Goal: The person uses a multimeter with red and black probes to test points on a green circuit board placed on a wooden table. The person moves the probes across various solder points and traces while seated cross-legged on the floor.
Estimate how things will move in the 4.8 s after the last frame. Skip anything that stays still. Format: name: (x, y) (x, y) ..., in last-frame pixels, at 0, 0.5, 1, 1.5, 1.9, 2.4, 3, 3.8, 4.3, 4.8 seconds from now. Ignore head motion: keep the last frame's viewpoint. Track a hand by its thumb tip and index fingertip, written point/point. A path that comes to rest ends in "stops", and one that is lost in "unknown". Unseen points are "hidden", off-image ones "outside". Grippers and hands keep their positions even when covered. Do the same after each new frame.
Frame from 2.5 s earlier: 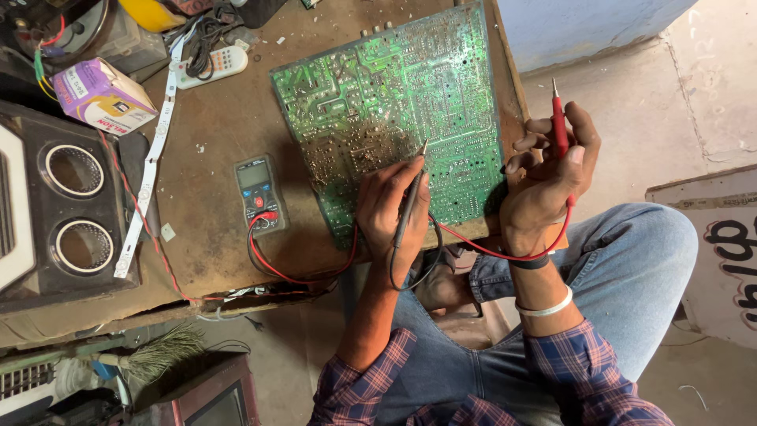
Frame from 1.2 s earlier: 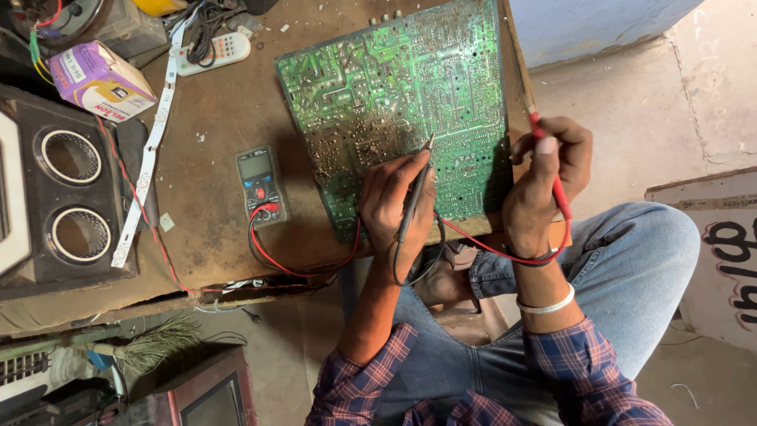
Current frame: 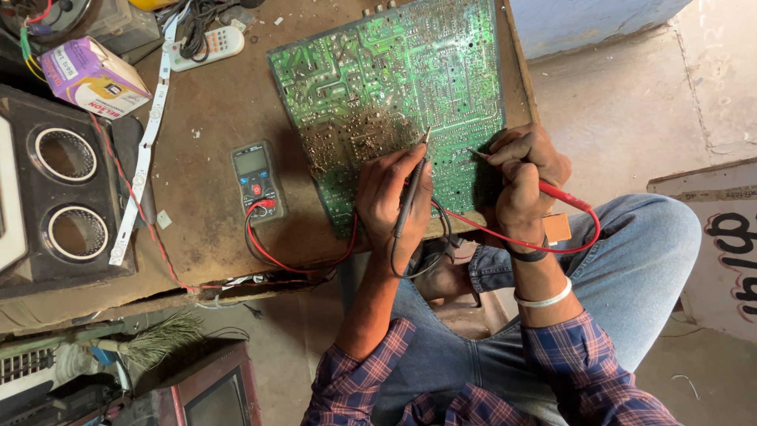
red multimeter probe: (532, 181) (507, 146) (493, 145) (476, 155) (473, 159) (474, 158) (480, 158) stops
right hand: (516, 167)/(497, 159) (492, 135)/(510, 131) (489, 146)/(494, 129) (472, 159)/(472, 143) (464, 160)/(465, 145) (466, 160)/(467, 146) (478, 161)/(476, 147) (480, 161)/(477, 150) (480, 164)/(476, 150) (480, 158)/(475, 144)

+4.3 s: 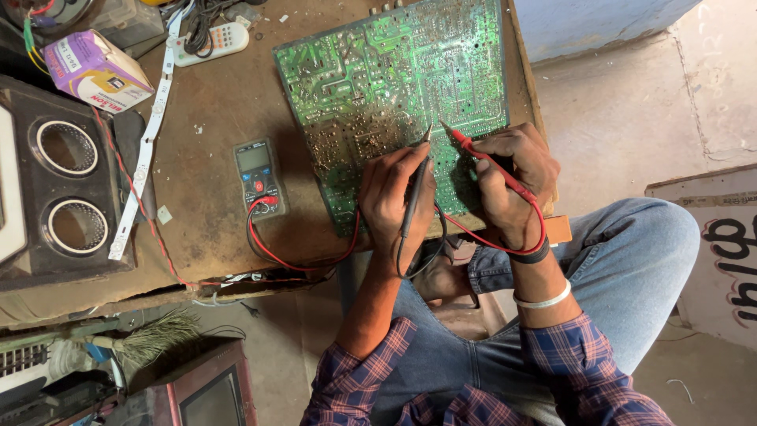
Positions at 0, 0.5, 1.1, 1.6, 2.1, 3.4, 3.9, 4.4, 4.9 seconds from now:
red multimeter probe: (486, 161) (485, 157) (486, 157) (487, 158) (487, 159) (504, 132) (496, 118) (478, 113) (480, 131)
right hand: (484, 163)/(480, 149) (484, 158)/(478, 143) (480, 152)/(478, 143) (482, 149)/(479, 142) (484, 148)/(480, 144) (507, 131)/(509, 119) (485, 132)/(495, 99) (473, 133)/(473, 101) (467, 144)/(479, 105)

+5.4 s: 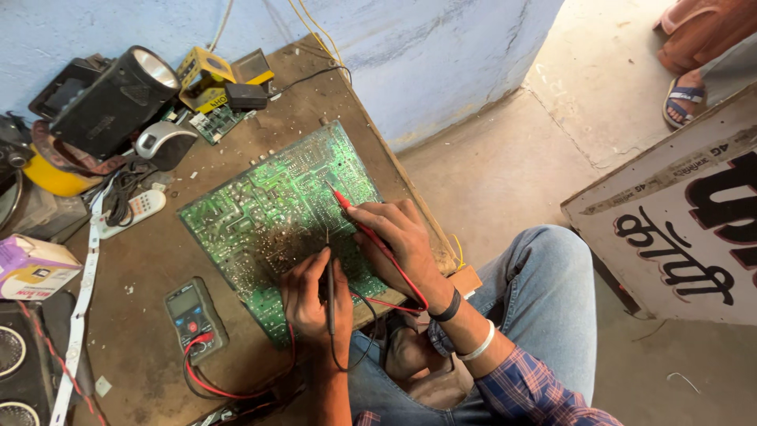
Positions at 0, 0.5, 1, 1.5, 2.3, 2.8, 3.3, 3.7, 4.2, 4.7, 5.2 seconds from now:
red multimeter probe: (361, 221) (361, 222) (360, 223) (361, 224) (354, 224) (348, 221) (348, 222) (351, 220) (371, 207) (369, 204) (355, 214)
right hand: (358, 236)/(351, 209) (359, 237)/(352, 210) (358, 235)/(351, 209) (358, 236)/(351, 210) (354, 237)/(347, 212) (350, 237)/(342, 213) (350, 235)/(344, 213) (352, 233)/(347, 211) (368, 221)/(369, 196) (370, 219)/(372, 196) (356, 230)/(354, 207)

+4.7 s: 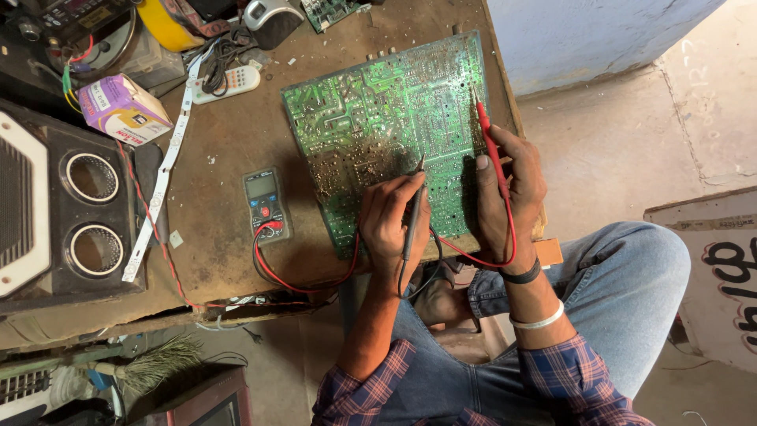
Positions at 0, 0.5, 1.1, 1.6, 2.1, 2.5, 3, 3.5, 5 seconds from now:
red multimeter probe: (488, 138) (470, 145) (468, 138) (462, 139) stops
right hand: (484, 156)/(496, 130) (464, 163)/(473, 137) (467, 163)/(473, 134) (464, 162)/(466, 137) stops

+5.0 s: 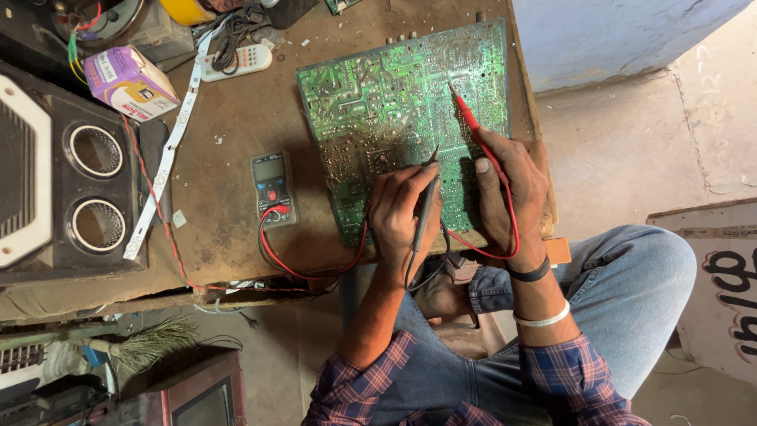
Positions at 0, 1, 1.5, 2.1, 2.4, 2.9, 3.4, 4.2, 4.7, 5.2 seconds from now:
red multimeter probe: (477, 133) (476, 132) (477, 132) (478, 132) (477, 131) (486, 135) (485, 167) (485, 172) stops
right hand: (479, 155)/(482, 129) (480, 156)/(483, 131) (480, 155)/(484, 130) (479, 155)/(482, 130) (480, 155)/(483, 131) (488, 155)/(495, 132) (482, 168)/(491, 163) (483, 173)/(490, 167) stops

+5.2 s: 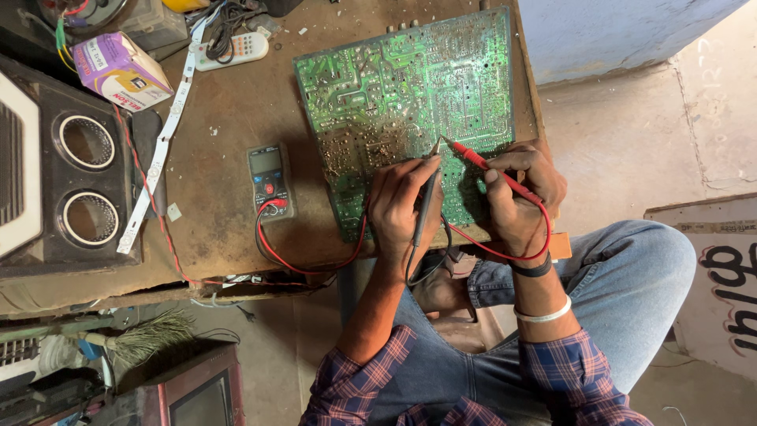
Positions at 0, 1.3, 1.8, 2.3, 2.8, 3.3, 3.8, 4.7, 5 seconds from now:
red multimeter probe: (492, 170) (491, 166) (490, 165) (489, 163) (488, 166) (488, 162) (478, 181) (474, 179) (474, 174)
black multimeter probe: (427, 194) (427, 194) (427, 194) (427, 194) (427, 194) (409, 192) stops
right hand: (488, 168)/(496, 164) (492, 165)/(494, 159) (491, 164)/(492, 158) (492, 159)/(491, 155) (488, 162)/(487, 155) (486, 162)/(484, 145) (468, 176)/(466, 165) (464, 175)/(460, 159) (463, 170)/(462, 155)

